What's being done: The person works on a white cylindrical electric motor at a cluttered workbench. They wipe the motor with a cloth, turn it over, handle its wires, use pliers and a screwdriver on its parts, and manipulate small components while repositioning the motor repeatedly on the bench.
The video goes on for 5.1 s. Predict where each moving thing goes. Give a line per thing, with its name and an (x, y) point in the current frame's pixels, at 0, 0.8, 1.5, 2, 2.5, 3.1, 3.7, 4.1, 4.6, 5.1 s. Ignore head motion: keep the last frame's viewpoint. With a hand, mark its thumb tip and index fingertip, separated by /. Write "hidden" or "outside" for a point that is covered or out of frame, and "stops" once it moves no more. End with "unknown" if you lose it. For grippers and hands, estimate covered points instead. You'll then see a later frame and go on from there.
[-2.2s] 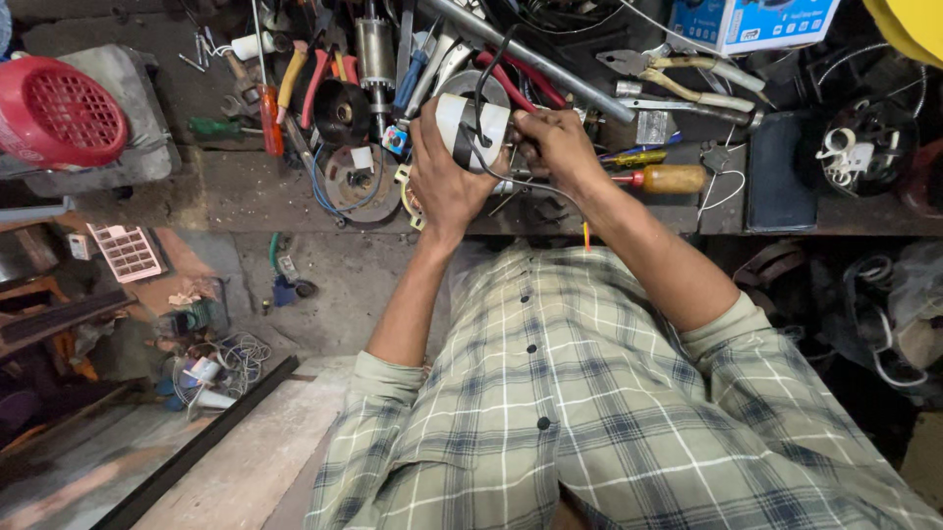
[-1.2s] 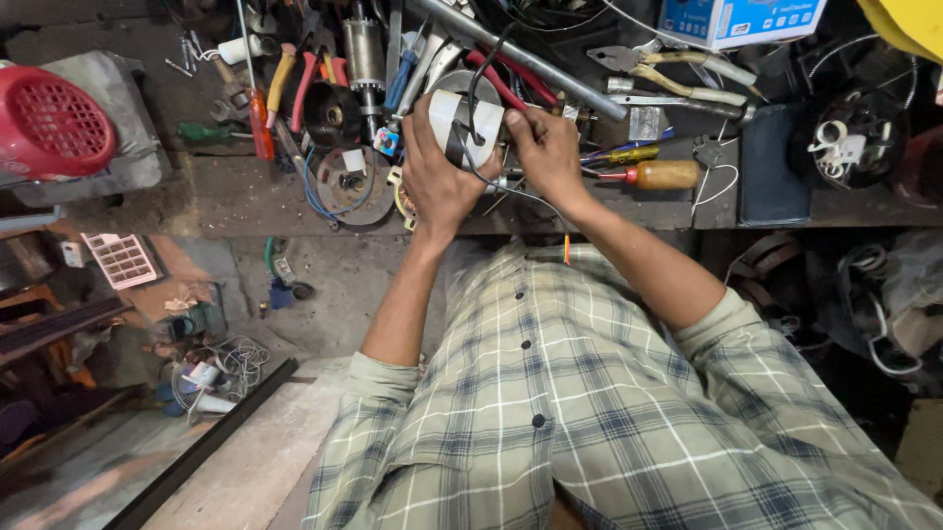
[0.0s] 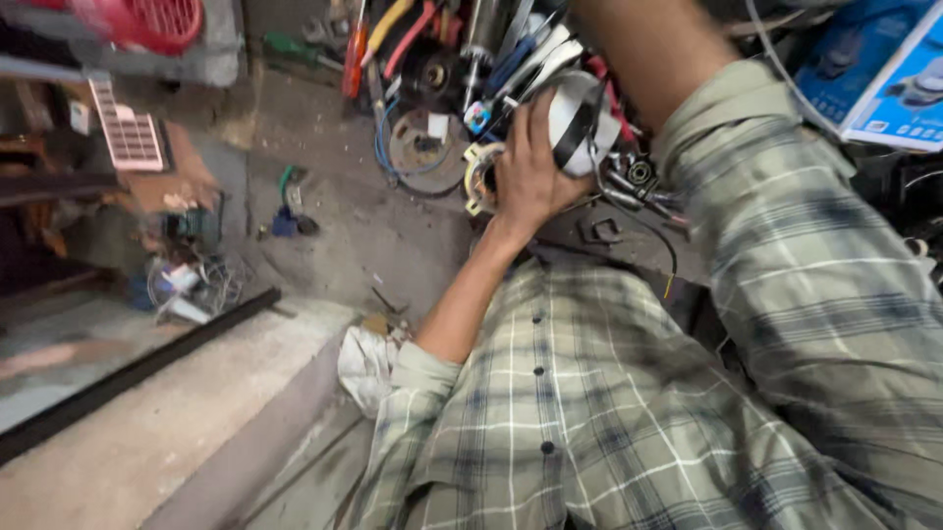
white cylindrical electric motor: (579, 130) (576, 133) (400, 118) (369, 214) (422, 199) (536, 131) (547, 124) (549, 126) stops
red-handled pliers: (607, 91) (607, 91) (607, 91) (607, 91) (606, 79) (649, 232) (629, 215) (621, 222) (638, 225) (636, 217)
left hand: (596, 166)/(548, 86) (597, 163)/(549, 87) (363, 136)/(369, 80) (336, 230)/(347, 180) (420, 211)/(396, 153) (558, 161)/(527, 74) (570, 159)/(536, 70) (564, 159)/(538, 75) (570, 162)/(541, 77) (573, 163)/(543, 80)

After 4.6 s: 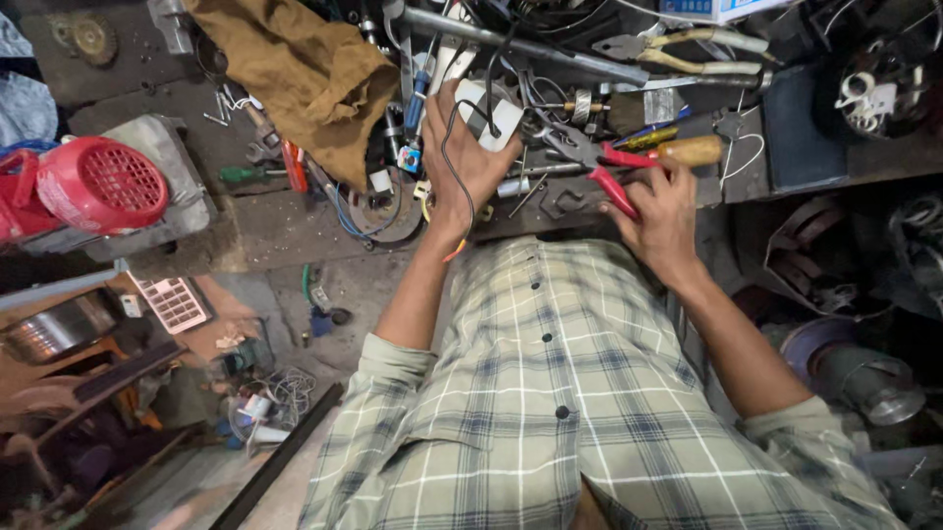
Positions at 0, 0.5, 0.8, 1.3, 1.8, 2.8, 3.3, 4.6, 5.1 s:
red-handled pliers: (603, 163) (595, 155) (590, 172) (610, 131) (592, 146) (593, 146) (597, 166) (655, 56) (655, 56)
right hand: (604, 209)/(624, 195) (600, 195)/(623, 187) (612, 183)/(623, 208) (622, 183)/(648, 165) (602, 192)/(629, 183) (602, 191)/(627, 177) (636, 181)/(637, 191) (541, 106)/(546, 133) (549, 140)/(554, 121)

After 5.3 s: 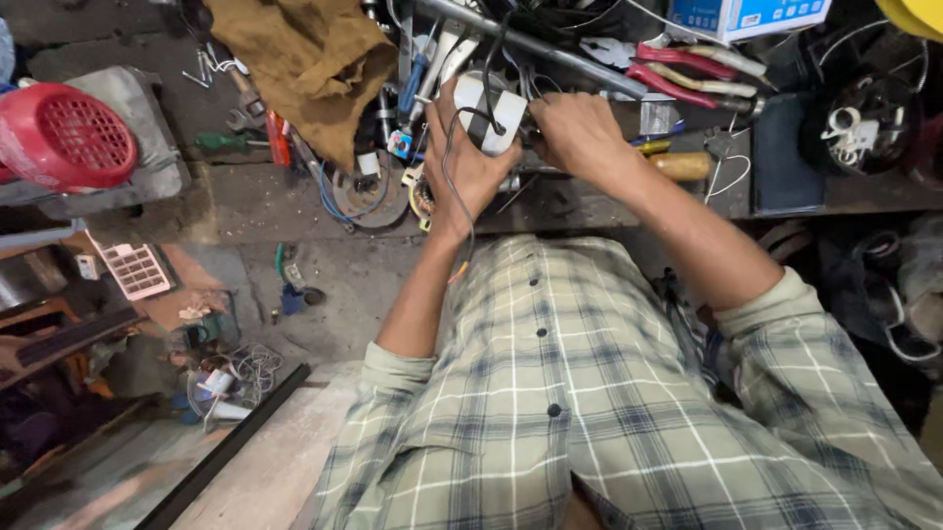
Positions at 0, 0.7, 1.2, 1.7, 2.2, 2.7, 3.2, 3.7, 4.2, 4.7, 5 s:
white cylindrical electric motor: (486, 115) (491, 113) (490, 114) (492, 116) (494, 117) (494, 117) (494, 120) (495, 118) (497, 125) (488, 130) (506, 87)
left hand: (516, 140)/(449, 73) (520, 145)/(454, 76) (519, 142)/(455, 77) (519, 143)/(456, 80) (520, 144)/(456, 79) (521, 150)/(459, 82) (520, 153)/(458, 85) (520, 152)/(458, 82) (525, 158)/(459, 87) (518, 126)/(455, 79) (507, 66)/(466, 39)
right hand: (542, 141)/(546, 120) (539, 142)/(546, 123) (543, 139)/(547, 112) (539, 138)/(542, 116) (536, 130)/(544, 114) (539, 123)/(537, 116) (534, 132)/(536, 118) (533, 132)/(539, 118) (539, 123)/(539, 143) (525, 113)/(521, 136) (559, 97)/(561, 89)

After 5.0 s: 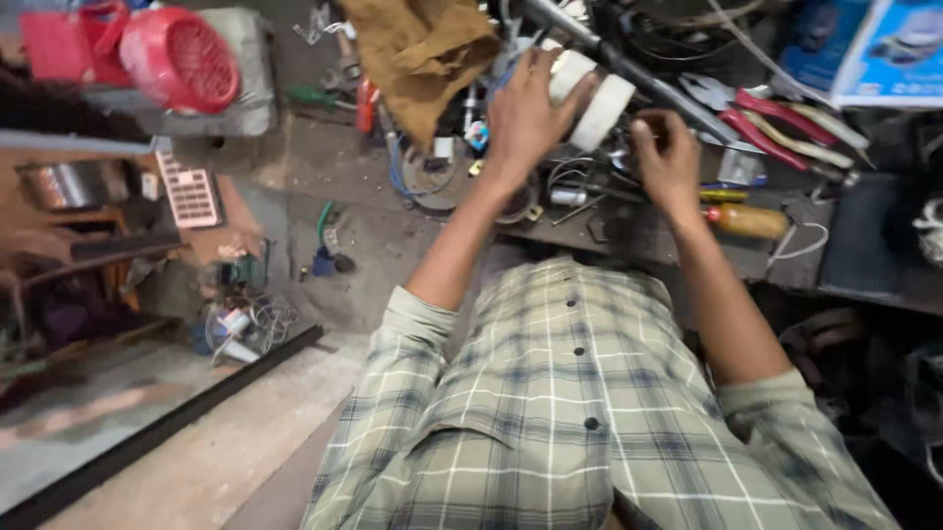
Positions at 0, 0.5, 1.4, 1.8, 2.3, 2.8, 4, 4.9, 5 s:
white cylindrical electric motor: (588, 100) (572, 127) (556, 132) stops
brown cloth rag: (420, 52) (420, 52) (457, 102) (417, 108) (481, 60) (445, 30) (393, 34) stops
long thin metal bolt: hidden hidden hidden hidden hidden hidden (415, 204) (520, 215) (521, 214)
left hand: (593, 81)/(557, 46) (547, 146)/(534, 103) (419, 168)/(427, 143) (428, 157)/(424, 133) (468, 184)/(467, 112) outside (383, 205)/(387, 193) (507, 211)/(515, 203) (511, 215)/(521, 204)
right hand: (635, 123)/(639, 115) (615, 163)/(635, 132) (530, 148)/(496, 101) (455, 196)/(416, 159) (495, 85)/(485, 81) (427, 65)/(443, 39) (455, 228)/(455, 215) (555, 234)/(550, 222) (556, 239)/(550, 229)

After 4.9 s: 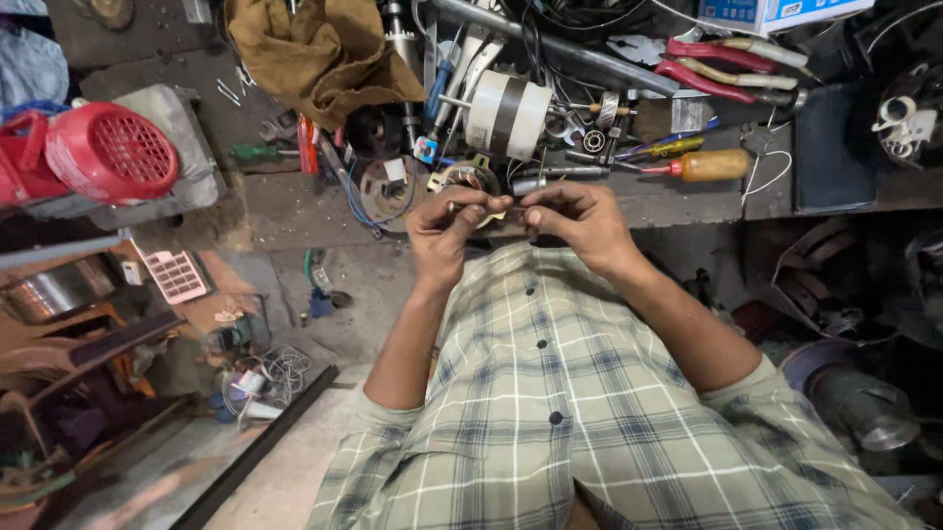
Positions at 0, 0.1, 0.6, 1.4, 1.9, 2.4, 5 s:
long thin metal bolt: (494, 206) (494, 206) (497, 227) (492, 183) (467, 170) (423, 135) (474, 143)
left hand: (479, 206)/(484, 197) (484, 209)/(491, 196) (475, 218)/(486, 206) (483, 186)/(486, 176) (464, 170)/(466, 161) (422, 125)/(410, 114) (472, 144)/(459, 149)
right hand: (533, 216)/(525, 206) (535, 221)/(527, 212) (542, 238)/(535, 229) (538, 196)/(533, 181) (511, 177)/(507, 163) (475, 108)/(482, 89) unknown

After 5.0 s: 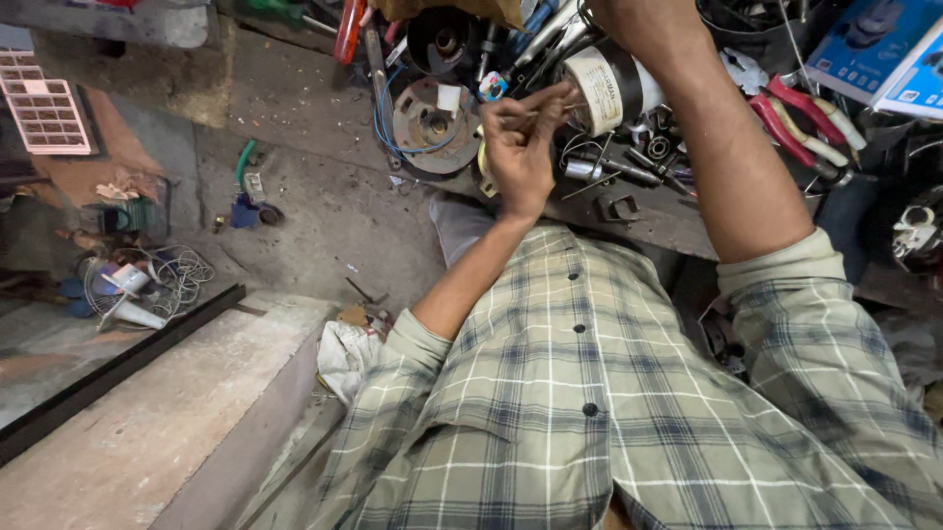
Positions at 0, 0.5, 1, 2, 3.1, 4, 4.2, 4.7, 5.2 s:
white cylindrical electric motor: hidden hidden (604, 82) (580, 90) (576, 97) (574, 104) (571, 111) (548, 93) (595, 119)
long thin metal bolt: (551, 110) (578, 137) hidden hidden hidden hidden hidden hidden hidden
left hand: (550, 110)/(530, 109) (574, 133)/(560, 121) (630, 99)/(583, 8) (597, 145)/(530, 41) (546, 57)/(537, 59) (524, 96)/(524, 56) (562, 171)/(500, 94) (550, 147)/(500, 60) (562, 159)/(565, 33)

